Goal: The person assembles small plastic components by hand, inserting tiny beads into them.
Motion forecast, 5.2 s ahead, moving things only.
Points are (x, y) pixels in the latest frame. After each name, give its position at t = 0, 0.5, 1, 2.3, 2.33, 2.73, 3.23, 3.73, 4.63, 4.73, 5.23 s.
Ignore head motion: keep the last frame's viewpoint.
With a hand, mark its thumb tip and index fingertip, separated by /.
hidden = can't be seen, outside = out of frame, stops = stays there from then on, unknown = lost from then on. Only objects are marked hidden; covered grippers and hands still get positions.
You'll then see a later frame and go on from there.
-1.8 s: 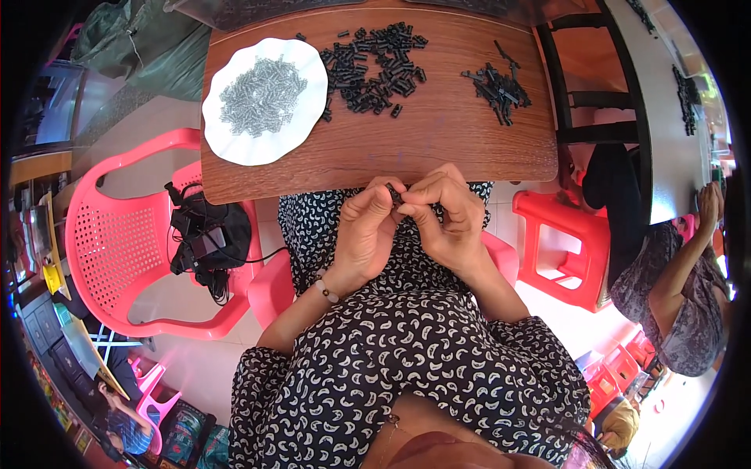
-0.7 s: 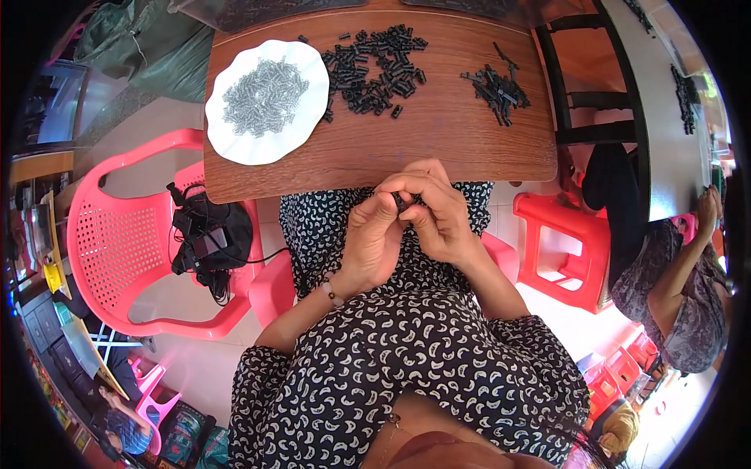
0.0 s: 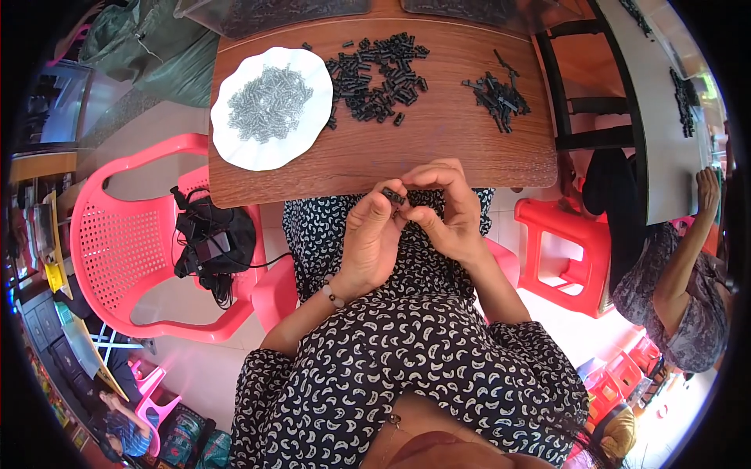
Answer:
small black plastic assembly: (393, 196) (394, 192) (448, 47) hidden hidden hidden hidden hidden hidden hidden hidden
small black plastic tube: hidden hidden hidden (407, 131) (405, 139) (377, 171) (357, 178) (351, 177) (363, 174) (363, 174) (375, 180)
left hand: (374, 202)/(394, 187) (374, 192)/(398, 181) (367, 169)/(388, 165) (374, 172)/(397, 167) (374, 171)/(398, 165) (361, 175)/(379, 166) (344, 184)/(355, 173) (336, 181)/(348, 174) (349, 176)/(362, 173) (352, 176)/(366, 174) (360, 179)/(377, 178)
right hand: (407, 213)/(416, 179) (398, 204)/(412, 189) (463, 62)/(472, 60) (414, 133)/(414, 122) (412, 141)/(412, 128) (381, 178)/(384, 160) (320, 110)/(313, 104) (314, 108)/(312, 107) (380, 176)/(369, 169) (381, 179)/(369, 171) (388, 189)/(379, 172)

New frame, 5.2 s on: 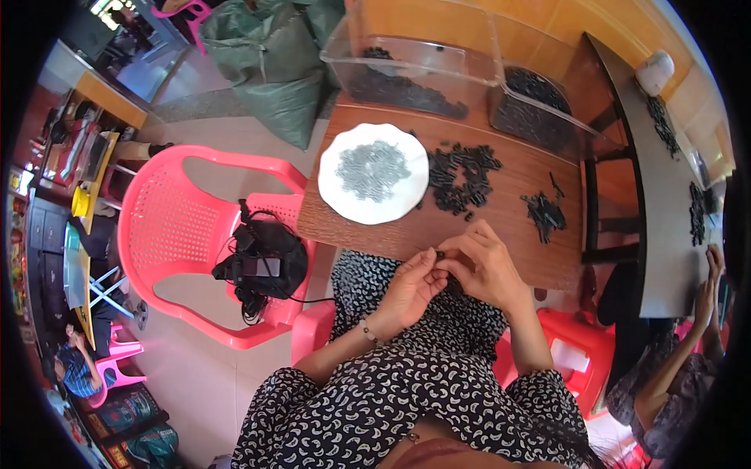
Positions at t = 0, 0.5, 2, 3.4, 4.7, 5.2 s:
small black plastic tube: (439, 254) (441, 257) (426, 250) (427, 249) (433, 228) (436, 239)
small black plastic cap piece: hidden hidden hidden hidden (455, 231) (460, 251)
left hand: (426, 251)/(438, 254) (428, 248)/(444, 255) (416, 247)/(427, 248) (418, 247)/(432, 246) (423, 228)/(435, 223) (429, 241)/(438, 235)
right hand: (448, 264)/(447, 248) (447, 268)/(451, 252) (467, 235)/(470, 225) (469, 205)/(471, 199) (462, 235)/(460, 224) (467, 254)/(463, 249)

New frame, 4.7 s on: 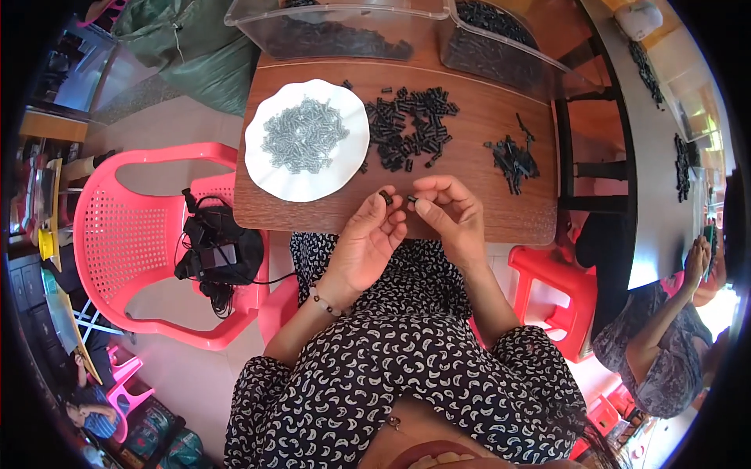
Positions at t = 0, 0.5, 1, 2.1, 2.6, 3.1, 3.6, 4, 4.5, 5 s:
small black plastic tube: (386, 197) (391, 210) (395, 220) (403, 233) (418, 241) (425, 241) (427, 237) (430, 237) (425, 238) (414, 170)
small black plastic cap piece: (412, 199) (420, 223) (407, 229) (412, 242) (424, 250) (431, 248) (431, 245) (433, 246) (430, 244) (421, 177)
left hand: (375, 199)/(389, 190) (383, 214)/(394, 204) (387, 224)/(397, 215) (398, 238)/(409, 232) (409, 242)/(421, 237) (413, 242)/(423, 236) (417, 241)/(428, 234) (423, 239)/(435, 235) (419, 236)/(437, 233) (398, 174)/(411, 170)
right hand: (421, 204)/(418, 191) (429, 226)/(424, 220) (417, 234)/(415, 231) (414, 249)/(418, 240) (427, 258)/(413, 234) (439, 257)/(419, 236) (443, 254)/(421, 230) (435, 252)/(431, 228) (429, 243)/(421, 231) (430, 197)/(446, 168)

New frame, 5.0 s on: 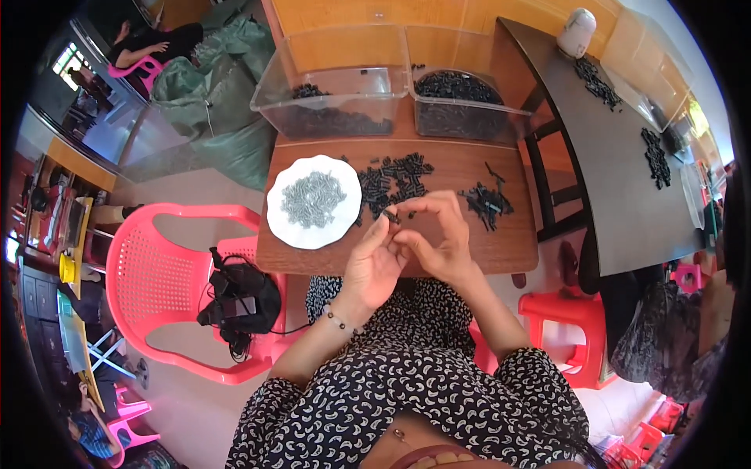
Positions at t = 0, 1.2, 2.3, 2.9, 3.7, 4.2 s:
small black plastic tube: (390, 215) (393, 251) hidden hidden hidden hidden
small black plastic cap piece: (395, 219) (397, 258) hidden hidden hidden hidden
left hand: (379, 220)/(389, 216) (378, 245)/(397, 249) (367, 255)/(380, 258) (372, 253)/(385, 257) stops
right hand: (405, 234)/(411, 209) (395, 265)/(406, 254) (461, 106)/(464, 101) (439, 175)/(435, 162) (426, 176)/(422, 168) (420, 179)/(419, 173)

